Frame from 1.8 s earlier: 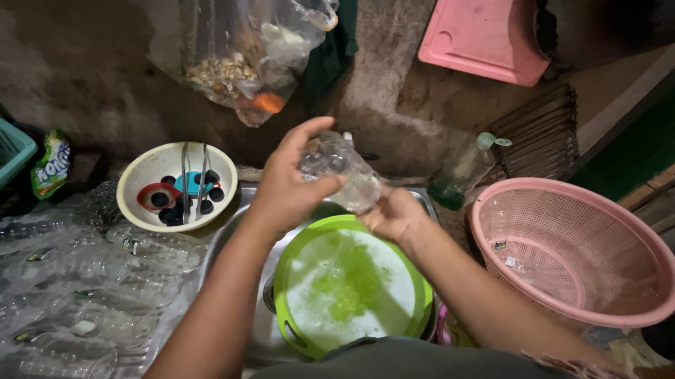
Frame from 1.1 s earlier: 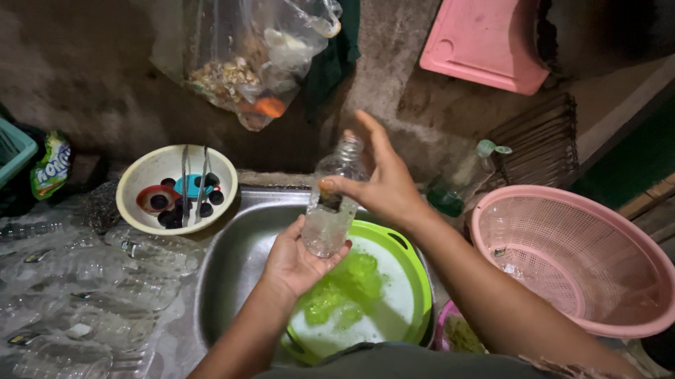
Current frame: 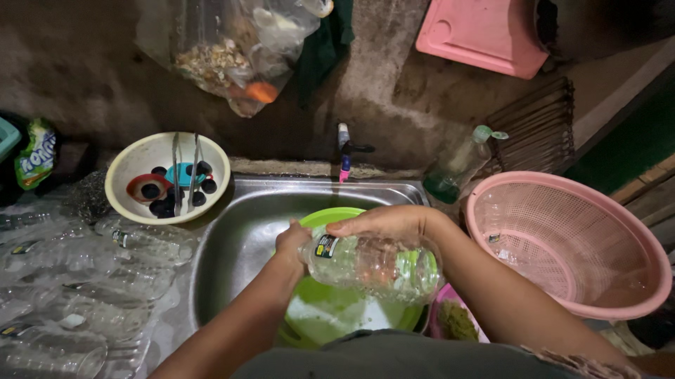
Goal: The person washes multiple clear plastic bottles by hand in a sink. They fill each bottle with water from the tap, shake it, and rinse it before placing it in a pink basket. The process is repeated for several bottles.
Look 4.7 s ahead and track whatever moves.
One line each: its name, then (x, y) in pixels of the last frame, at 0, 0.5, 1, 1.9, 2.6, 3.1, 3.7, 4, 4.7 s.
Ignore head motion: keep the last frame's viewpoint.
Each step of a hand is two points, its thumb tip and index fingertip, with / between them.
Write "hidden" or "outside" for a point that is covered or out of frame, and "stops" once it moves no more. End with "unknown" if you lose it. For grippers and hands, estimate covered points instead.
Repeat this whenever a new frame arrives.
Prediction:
clear plastic bottle: (371, 263) (362, 226) (335, 213) (353, 215) (343, 216) (350, 203) (349, 217) (401, 213) (586, 229)
left hand: (298, 220)/(314, 228) (305, 217)/(323, 227) (312, 187)/(305, 204) (341, 197)/(345, 204) (330, 188)/(335, 202) (323, 195)/(342, 201) (326, 203)/(346, 210) (395, 187)/(387, 178) (593, 205)/(569, 204)
right hand: (332, 228)/(333, 238) (342, 189)/(340, 217) (360, 164)/(364, 147) (365, 159)/(367, 154) (363, 159)/(363, 152) (362, 152)/(375, 147) (342, 223)/(345, 174) (383, 228)/(393, 179) (577, 243)/(585, 191)

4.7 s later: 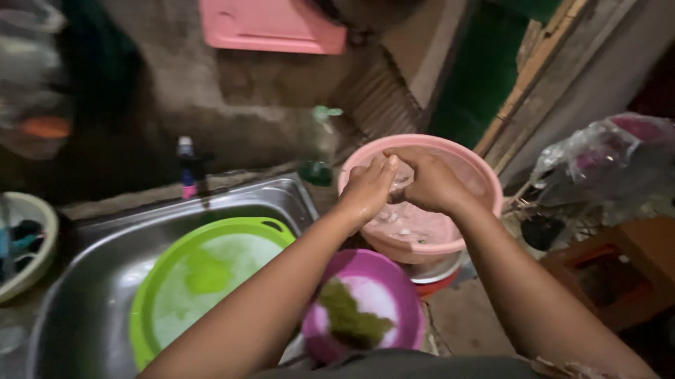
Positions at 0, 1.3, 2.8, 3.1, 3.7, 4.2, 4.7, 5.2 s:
clear plastic bottle: hidden hidden hidden hidden outside outside outside (124, 269)
left hand: (391, 162)/(388, 166) (363, 202)/(344, 190) outside outside outside outside outside (153, 270)/(143, 274)
right hand: (391, 198)/(385, 152) (370, 214)/(358, 179) (32, 329)/(31, 286) outside outside outside outside (148, 316)/(154, 257)

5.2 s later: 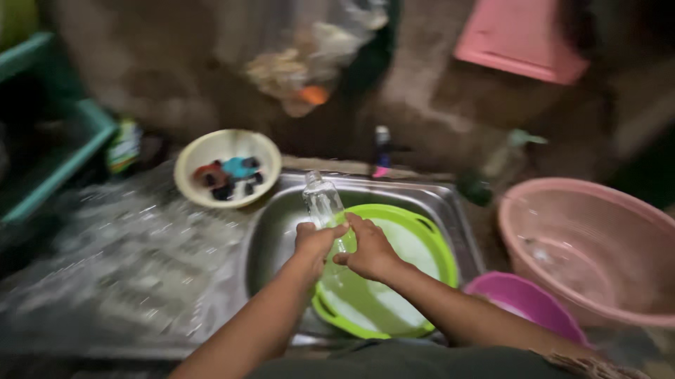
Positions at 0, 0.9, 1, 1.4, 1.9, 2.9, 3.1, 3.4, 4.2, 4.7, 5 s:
clear plastic bottle: (326, 216) (374, 220) (373, 219) (378, 225) (381, 218) (379, 232) (379, 233) (379, 232) (373, 234) (381, 211) (371, 184)
black tap handle: (393, 148) (396, 158) (396, 157) (398, 162) (398, 164) (398, 164) (398, 164) (398, 164) (399, 161) (401, 156) (401, 153)
left hand: (345, 226)/(332, 225) (384, 238)/(366, 225) (386, 233)/(367, 222) (388, 233)/(365, 220) (386, 231)/(376, 228) (391, 239)/(374, 221) (392, 240)/(376, 223) (392, 239)/(369, 218) (386, 242)/(374, 218) (389, 223)/(376, 196) (337, 182)/(360, 187)
right hand: (336, 261)/(349, 215) (400, 165)/(401, 152) (401, 168)/(401, 153) (405, 175)/(402, 160) (375, 199)/(385, 194) (373, 213)/(385, 204) (372, 212)/(385, 205) (378, 199)/(393, 197) (412, 160)/(420, 168) (381, 166)/(386, 158) (414, 133)/(418, 126)

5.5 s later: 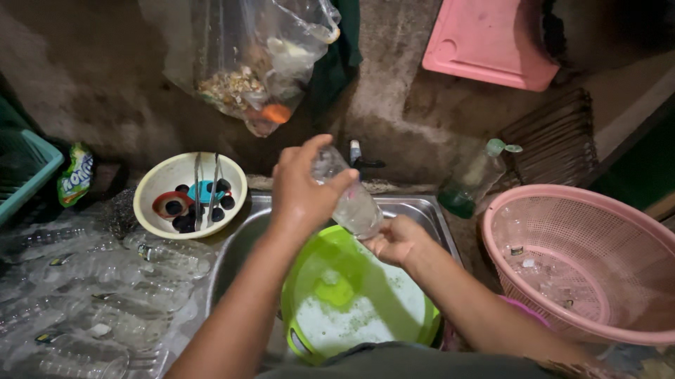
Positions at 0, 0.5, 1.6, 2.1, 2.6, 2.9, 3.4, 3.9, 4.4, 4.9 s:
clear plastic bottle: (346, 195) (335, 203) (333, 187) (324, 203) (336, 188) (331, 183) (322, 209) (323, 192) (330, 195) (334, 201)
left hand: (350, 179)/(325, 142) (285, 206)/(315, 204) (281, 173)/(276, 164) (279, 213)/(302, 209) (342, 168)/(304, 132) (315, 166)/(285, 138) (283, 221)/(310, 217) (311, 169)/(290, 139) (264, 164)/(260, 154) (287, 208)/(310, 211)
right hand: (375, 222)/(356, 217) (379, 163)/(385, 142) (398, 173)/(384, 177) (366, 168)/(377, 140) (373, 215)/(353, 213) (387, 198)/(367, 195) (354, 168)/(365, 135) (373, 200)/(351, 207) (389, 175)/(380, 172) (380, 148)/(378, 129)

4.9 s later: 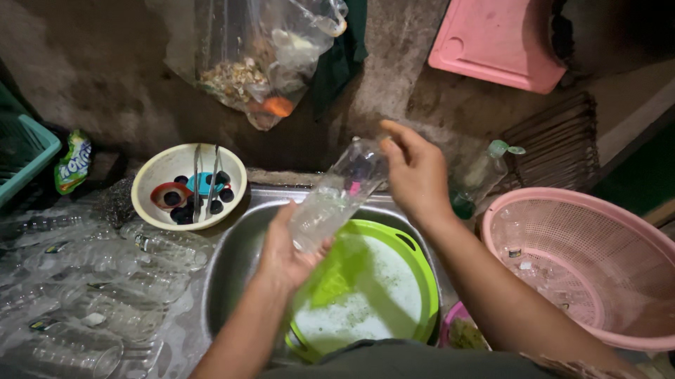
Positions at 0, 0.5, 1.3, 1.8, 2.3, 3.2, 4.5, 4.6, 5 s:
clear plastic bottle: (337, 196) (335, 179) (334, 199) (321, 174) (329, 172) (336, 174) (337, 183) (337, 177) (326, 175)
left hand: (290, 202)/(312, 205) (339, 152)/(310, 121) (298, 217)/(327, 218) (297, 147)/(274, 125) (307, 162)/(287, 117) (279, 172)/(277, 172) (296, 201)/(323, 197) (281, 187)/(295, 190) (324, 157)/(310, 120)
right hand: (386, 144)/(384, 124) (372, 205)/(354, 197) (364, 158)/(350, 129) (384, 178)/(375, 174) (388, 182)/(370, 178) (397, 150)/(397, 129) (376, 128)/(366, 104) (394, 130)/(393, 109) (366, 195)/(346, 193)

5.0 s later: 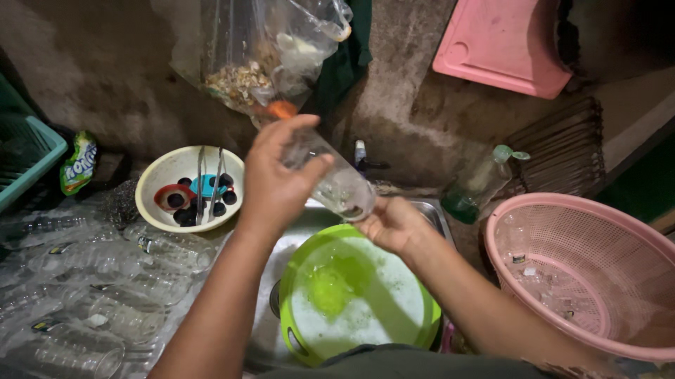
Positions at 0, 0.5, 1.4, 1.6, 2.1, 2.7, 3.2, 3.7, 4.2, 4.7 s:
clear plastic bottle: (329, 177) (338, 180) (320, 160) (331, 171) (338, 180) (330, 167) (332, 176) (338, 176) (326, 167) (330, 172)
left hand: (327, 160)/(314, 122) (266, 167)/(285, 163) (295, 131)/(278, 106) (340, 158)/(330, 111) (271, 183)/(294, 193) (263, 164)/(275, 165) (336, 167)/(333, 125) (276, 192)/(316, 193) (263, 178)/(285, 174) (328, 164)/(326, 118)
right hand: (369, 197)/(349, 194) (404, 135)/(396, 124) (388, 166)/(373, 165) (359, 199)/(341, 195) (393, 112)/(386, 98) (393, 127)/(393, 111) (362, 195)/(343, 190) (381, 108)/(371, 88) (385, 117)/(382, 96) (365, 192)/(348, 185)

